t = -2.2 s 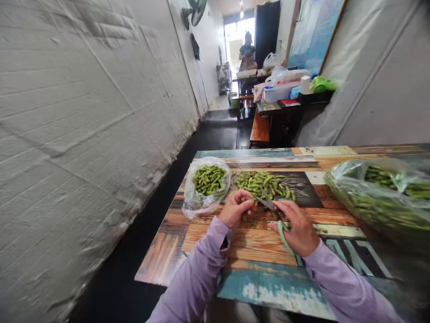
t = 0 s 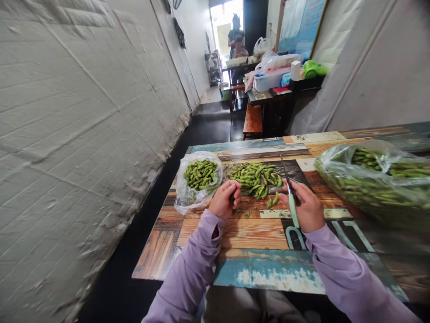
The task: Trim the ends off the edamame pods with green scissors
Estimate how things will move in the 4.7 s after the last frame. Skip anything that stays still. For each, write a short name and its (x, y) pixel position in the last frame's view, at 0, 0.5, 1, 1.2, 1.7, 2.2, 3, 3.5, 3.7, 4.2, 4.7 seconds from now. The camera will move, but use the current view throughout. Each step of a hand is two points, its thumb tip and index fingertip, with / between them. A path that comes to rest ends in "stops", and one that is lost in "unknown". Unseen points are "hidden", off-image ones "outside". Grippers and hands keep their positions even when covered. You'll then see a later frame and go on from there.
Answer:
green-handled scissors: (290, 195) (291, 193) (298, 181) (298, 184) (286, 193) (279, 198) (277, 200) (277, 200) (278, 199) (285, 196) (281, 198)
green edamame pod: (273, 202) (269, 197) (265, 193) (269, 198) (264, 188) (262, 189) (259, 189) (259, 190) (260, 189) (251, 192) (259, 188)
left hand: (238, 186)/(238, 188) (279, 196)/(278, 198) (274, 195)/(268, 195) (271, 186)/(263, 189) (268, 187)/(267, 187) (265, 186)/(265, 188) (266, 191)/(268, 192) (266, 190)/(267, 194) (267, 189)/(265, 191) (256, 184)/(250, 184) (263, 187)/(257, 187)
right hand: (281, 195)/(283, 182) (283, 191)/(287, 178) (291, 183)/(293, 169) (290, 185)/(292, 172) (281, 195)/(281, 180) (276, 202)/(272, 186) (274, 206)/(270, 190) (275, 206)/(270, 190) (276, 204)/(271, 189) (279, 197)/(277, 184) (275, 204)/(273, 187)

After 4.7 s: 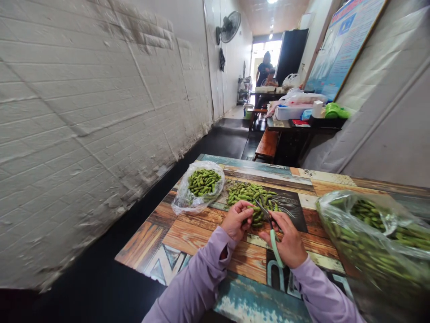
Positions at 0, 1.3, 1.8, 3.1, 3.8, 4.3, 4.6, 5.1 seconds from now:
left hand: (256, 210)/(251, 208) (256, 209)/(256, 209) (255, 211)/(254, 211) (260, 212)/(258, 208) (262, 215)/(259, 212) (262, 215)/(260, 213) (261, 214)/(257, 213) (252, 204)/(247, 204)
right hand: (264, 231)/(267, 213) (272, 224)/(273, 211) (271, 224)/(273, 212) (266, 233)/(265, 213) (265, 234)/(264, 215) (266, 233)/(263, 216) (266, 231)/(263, 216) (268, 229)/(270, 212)

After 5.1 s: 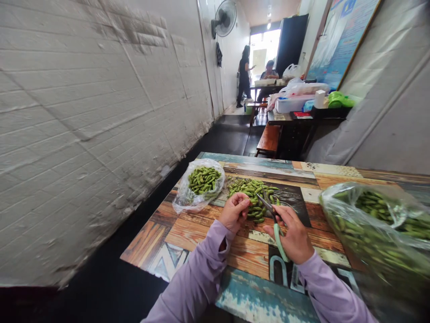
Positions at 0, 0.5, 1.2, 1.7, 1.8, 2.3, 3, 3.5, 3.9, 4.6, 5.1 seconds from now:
green edamame pod: hidden hidden hidden hidden hidden (245, 203) (252, 205) (253, 209) (253, 209) (251, 205) (252, 205)
left hand: (251, 201)/(246, 201) (256, 205)/(250, 206) (250, 200)/(248, 197) (255, 208)/(257, 211) (256, 213)/(257, 216) (253, 205)/(252, 205) (259, 208)/(259, 210) (263, 212)/(265, 213) (260, 211)/(259, 209) (255, 204)/(252, 203) (255, 205)/(254, 205)

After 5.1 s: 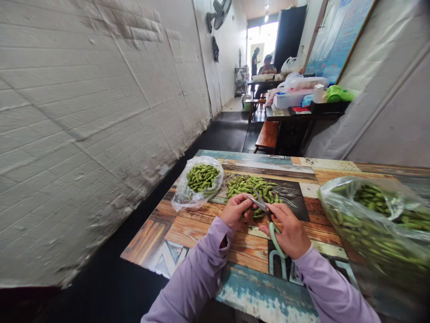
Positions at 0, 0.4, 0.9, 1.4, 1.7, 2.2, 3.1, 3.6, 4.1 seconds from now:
green-handled scissors: (270, 220) (270, 220) (277, 215) (278, 215) (278, 215) (290, 207) (297, 203) (296, 204) (293, 205)
loose pile of edamame pods: (254, 190) (254, 190) (254, 190) (254, 190) (254, 190) (254, 190) (266, 204) stops
green edamame pod: (251, 201) (250, 201) (240, 207) hidden hidden hidden hidden hidden hidden
left hand: (254, 201)/(253, 201) (254, 201)/(253, 203) (243, 196)/(245, 199) (200, 160)/(201, 160) (204, 182)/(207, 179) (226, 190)/(230, 182) (263, 217)/(262, 196) (267, 217)/(260, 195) (265, 212)/(256, 192)
right hand: (264, 224)/(264, 205) (267, 224)/(264, 207) (271, 217)/(272, 203) (271, 218)/(272, 205) (270, 219)/(273, 204) (282, 207)/(284, 196) (288, 204)/(289, 193) (289, 206)/(289, 194) (285, 207)/(285, 196)

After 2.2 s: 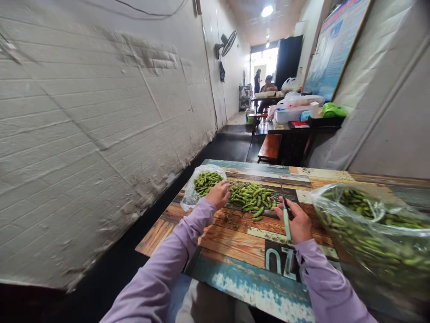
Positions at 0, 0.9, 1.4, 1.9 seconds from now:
loose pile of edamame pods: (253, 196) (265, 207) stops
left hand: (229, 194)/(233, 187) (262, 219)/(261, 200) (266, 218)/(259, 198) (264, 214)/(256, 196)

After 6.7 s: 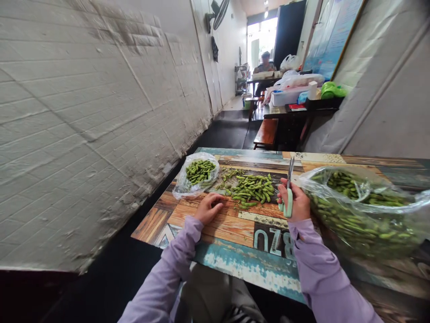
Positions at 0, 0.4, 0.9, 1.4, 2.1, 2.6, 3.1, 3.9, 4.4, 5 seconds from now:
green-handled scissors: (290, 188) (288, 187) (288, 189) (289, 189) (279, 191) (272, 194) (269, 196) (262, 201) (263, 199) (256, 205)
left hand: (226, 205)/(227, 202) (247, 223)/(252, 221) (293, 277)/(300, 273) (296, 233)/(299, 226) (224, 199)/(224, 200) (242, 195)/(241, 192) (235, 188)/(234, 191) (241, 198)/(243, 199) (240, 190)/(240, 187) (242, 193)/(243, 192)
right hand: (280, 186)/(281, 180) (278, 186)/(280, 178) (278, 188)/(281, 179) (279, 189)/(284, 178) (270, 192)/(274, 182) (265, 194)/(267, 184) (263, 196)/(266, 186) (257, 202)/(258, 191) (259, 200)/(260, 190) (252, 208)/(252, 191)

